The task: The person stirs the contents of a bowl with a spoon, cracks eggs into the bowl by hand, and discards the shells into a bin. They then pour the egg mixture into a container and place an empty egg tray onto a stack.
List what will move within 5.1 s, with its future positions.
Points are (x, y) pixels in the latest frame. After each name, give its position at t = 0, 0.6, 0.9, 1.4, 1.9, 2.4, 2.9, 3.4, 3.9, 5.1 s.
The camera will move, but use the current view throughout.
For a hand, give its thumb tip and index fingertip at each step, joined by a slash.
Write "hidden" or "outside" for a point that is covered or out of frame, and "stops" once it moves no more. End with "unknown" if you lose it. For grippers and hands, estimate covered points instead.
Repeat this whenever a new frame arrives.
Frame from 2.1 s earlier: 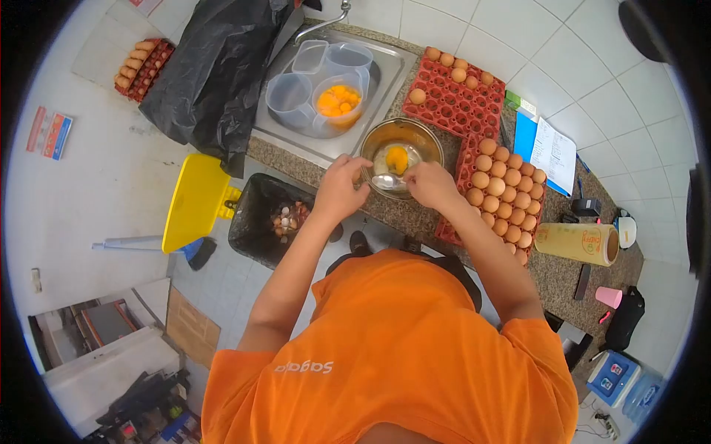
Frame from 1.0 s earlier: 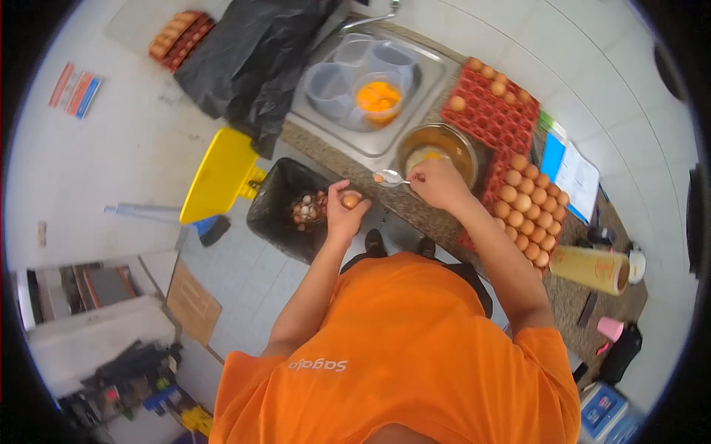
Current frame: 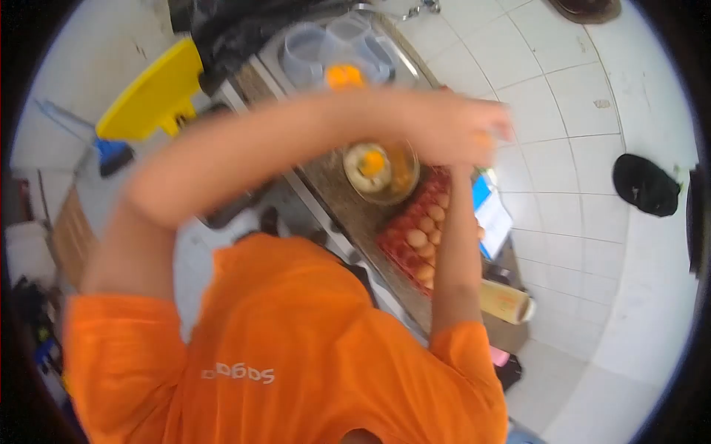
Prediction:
metal spoon: (328, 144) (411, 151) (439, 156) stops
brown egg: (482, 141) (504, 193) (422, 154) hidden hidden hidden hidden (382, 165) (390, 161) (322, 156)
brown egg: (455, 187) (455, 182) (454, 179) (402, 168) (391, 168) (400, 167) hidden hidden hidden hidden
brown egg: (443, 200) (443, 200) (443, 200) (443, 200) (443, 200) (443, 200) (448, 200) (421, 181) (411, 177) hidden
left hand: (482, 167)/(498, 141) (482, 171)/(475, 165) (436, 160)/(429, 163) (396, 158)/(400, 156) (391, 176)/(404, 169) (386, 173)/(404, 168) (298, 142)/(297, 130) (388, 141)/(391, 155) (394, 174)/(399, 159) (309, 130)/(324, 141)
right hand: (453, 137)/(457, 134) (440, 187)/(447, 181) (456, 184)/(467, 170) (401, 177)/(414, 161) (401, 179)/(407, 163) (417, 178)/(421, 172) (451, 201)/(461, 202) (415, 189)/(436, 176) (413, 179)/(417, 167) (444, 203)/(455, 197)

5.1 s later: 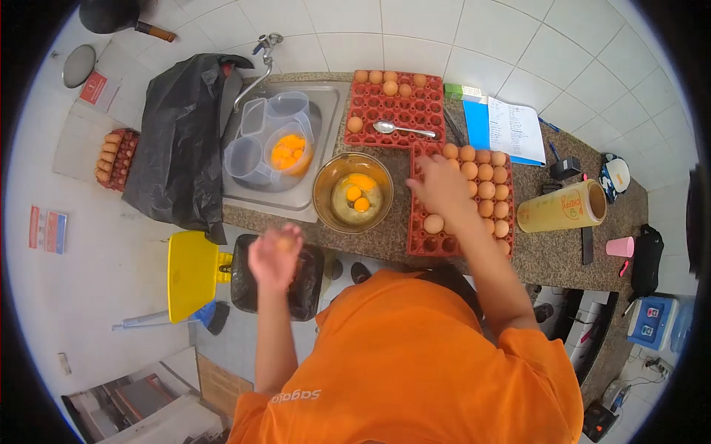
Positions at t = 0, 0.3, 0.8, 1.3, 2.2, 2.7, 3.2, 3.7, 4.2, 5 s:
brown egg: (284, 244) (311, 228) (356, 200) (356, 190) (350, 196) (334, 200) (316, 205) (329, 203) (341, 202) (335, 199)
brown egg: hidden hidden hidden (391, 173) (371, 191) (367, 188) hidden hidden hidden hidden
brown egg: (434, 204) (434, 204) (434, 204) (434, 204) (434, 204) (434, 204) (424, 203) (413, 202) (348, 194) (357, 193)
left hand: (260, 237)/(276, 234) (276, 239)/(276, 233) (374, 204)/(367, 182) (352, 177)/(360, 172) (357, 204)/(364, 184) (352, 195)/(365, 170) (316, 214)/(319, 192) (331, 227)/(318, 201) (336, 184)/(346, 177) (346, 203)/(344, 186)
right hand: (414, 181)/(422, 165) (435, 184)/(440, 176) (436, 189)/(442, 175) (382, 187)/(388, 168) (361, 205)/(354, 186) (366, 194)/(362, 176) (391, 190)/(400, 172) (420, 208)/(425, 196) (359, 203)/(353, 180) (368, 203)/(364, 184)

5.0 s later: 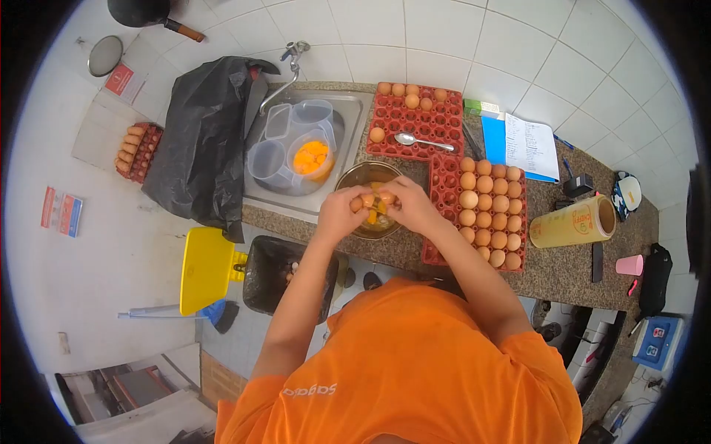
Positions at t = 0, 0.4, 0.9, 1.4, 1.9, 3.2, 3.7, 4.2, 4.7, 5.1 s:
brown egg: (355, 204) (333, 232) (321, 241) (360, 203) (366, 201) hidden (364, 196) (366, 202) hidden hidden
brown egg: (377, 200) (346, 224) hidden hidden hidden hidden hidden hidden hidden hidden
brown egg: (449, 233) (449, 233) (431, 216) (389, 198) (383, 203) hidden hidden hidden hidden hidden
brown egg: (468, 164) (468, 164) (468, 164) (468, 164) (468, 164) hidden (385, 193) (385, 198) (391, 198) hidden
brown egg: (468, 181) (468, 181) (468, 181) (468, 181) (468, 181) (468, 181) (468, 181) (468, 181) (468, 181) (440, 193)
left hand: (365, 208)/(365, 192) (350, 237)/(344, 213) (301, 237)/(321, 224) (367, 206)/(365, 190) (371, 210)/(376, 192) (326, 232)/(315, 209) (357, 188)/(366, 178) (379, 209)/(383, 185) (377, 206)/(386, 177) (281, 263)/(278, 259)
right hand: (386, 210)/(384, 191) (379, 232)/(380, 201) (427, 223)/(425, 202) (388, 196)/(389, 182) (377, 213)/(374, 191) (455, 157)/(468, 150) (382, 204)/(390, 184) (378, 207)/(380, 189) (389, 197)/(391, 185) (459, 180)/(473, 173)

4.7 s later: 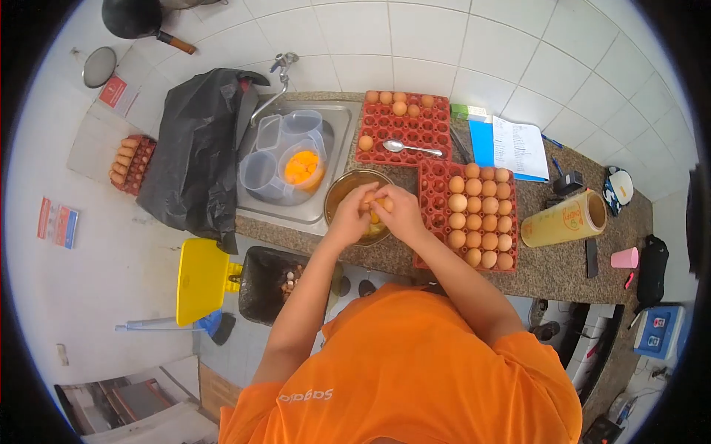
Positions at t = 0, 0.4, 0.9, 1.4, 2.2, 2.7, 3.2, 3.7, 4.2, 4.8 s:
brown egg: hidden hidden hidden (351, 207) (341, 210) (320, 246) (277, 275) (346, 209) (349, 204) hidden
brown egg: (457, 184) (428, 197) (382, 217) (374, 200) (365, 207) (326, 227) hidden hidden hidden hidden
pale brown egg: (458, 202) (458, 202) (458, 202) (458, 202) (458, 202) (458, 202) (453, 194) (372, 193) stops
left hand: (367, 212)/(374, 184) (274, 271)/(272, 268) (370, 213)/(375, 203) (358, 208)/(357, 196) (356, 212)/(354, 204) (312, 231)/(325, 216) (265, 262)/(273, 259) (333, 195)/(349, 193) (366, 207)/(368, 192) (360, 200)/(357, 205)
right hand: (379, 203)/(380, 191) (448, 184)/(461, 176) (377, 233)/(371, 211) (373, 205)/(369, 185) (377, 213)/(367, 197) (349, 237)/(351, 209) (449, 196)/(459, 193) (372, 200)/(375, 187) (378, 188)/(370, 191) (372, 199)/(370, 193)

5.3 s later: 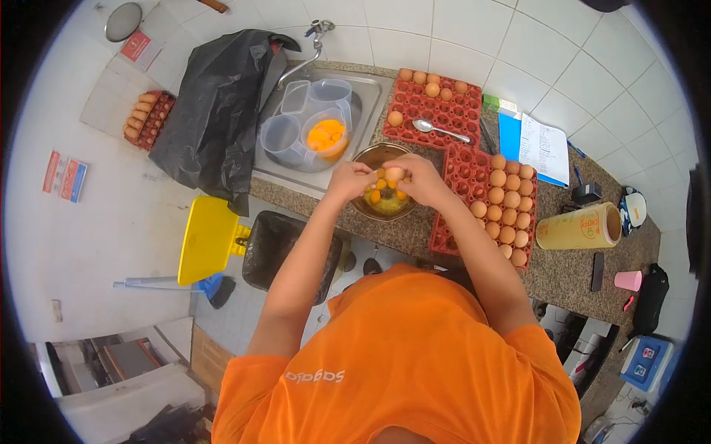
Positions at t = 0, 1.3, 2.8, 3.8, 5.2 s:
brown egg: hidden (356, 198) (363, 185) (377, 181) (320, 212)
brown egg: (478, 209) (457, 186) (388, 174) hidden hidden
brown egg: (479, 224) (479, 224) (479, 224) (394, 178) hidden
left hand: (376, 176)/(374, 178) (337, 182)/(358, 182) (386, 187)/(382, 167) (360, 165)/(382, 161) (306, 209)/(319, 202)
right hand: (400, 185)/(388, 164) (453, 196)/(460, 184) (393, 184)/(395, 165) (393, 190)/(400, 174) (453, 156)/(463, 155)

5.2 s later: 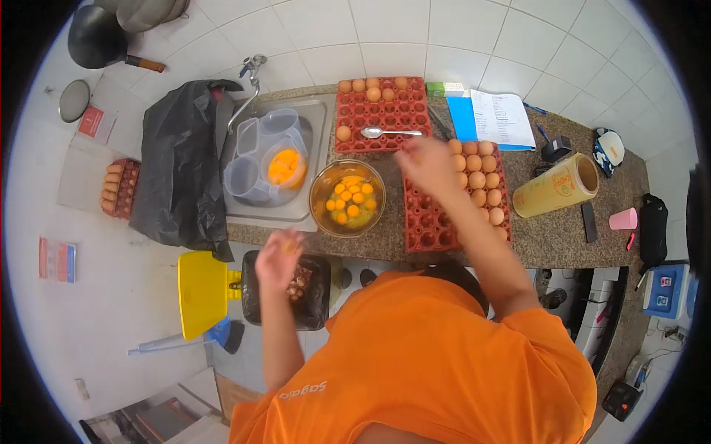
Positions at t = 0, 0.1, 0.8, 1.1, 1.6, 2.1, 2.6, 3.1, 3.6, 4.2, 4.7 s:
brown egg: (289, 245) (273, 267) (356, 212) (335, 204) (334, 202) (338, 195) hidden hidden hidden (243, 310) (254, 294)
brown egg: (454, 147) (449, 150) (368, 195) (340, 198) (351, 198) (354, 195) (355, 193) (360, 181) (323, 203) hidden hidden
left hand: (276, 246)/(286, 236) (259, 265)/(272, 258) (348, 198)/(358, 191) (326, 189)/(339, 185) (348, 206)/(345, 186) (347, 199)/(352, 183) (350, 191)/(356, 181) (349, 184)/(351, 178) (323, 204)/(325, 198) (239, 308)/(238, 304) (248, 291)/(248, 287)
right hand: (401, 157)/(411, 153) (432, 138)/(448, 136) (366, 215)/(356, 190) (348, 207)/(341, 185) (347, 208)/(340, 192) (348, 203)/(342, 186) (352, 199)/(346, 184) (351, 189)/(349, 179) (331, 197)/(333, 197) (242, 284)/(245, 278) (388, 129)/(388, 129)

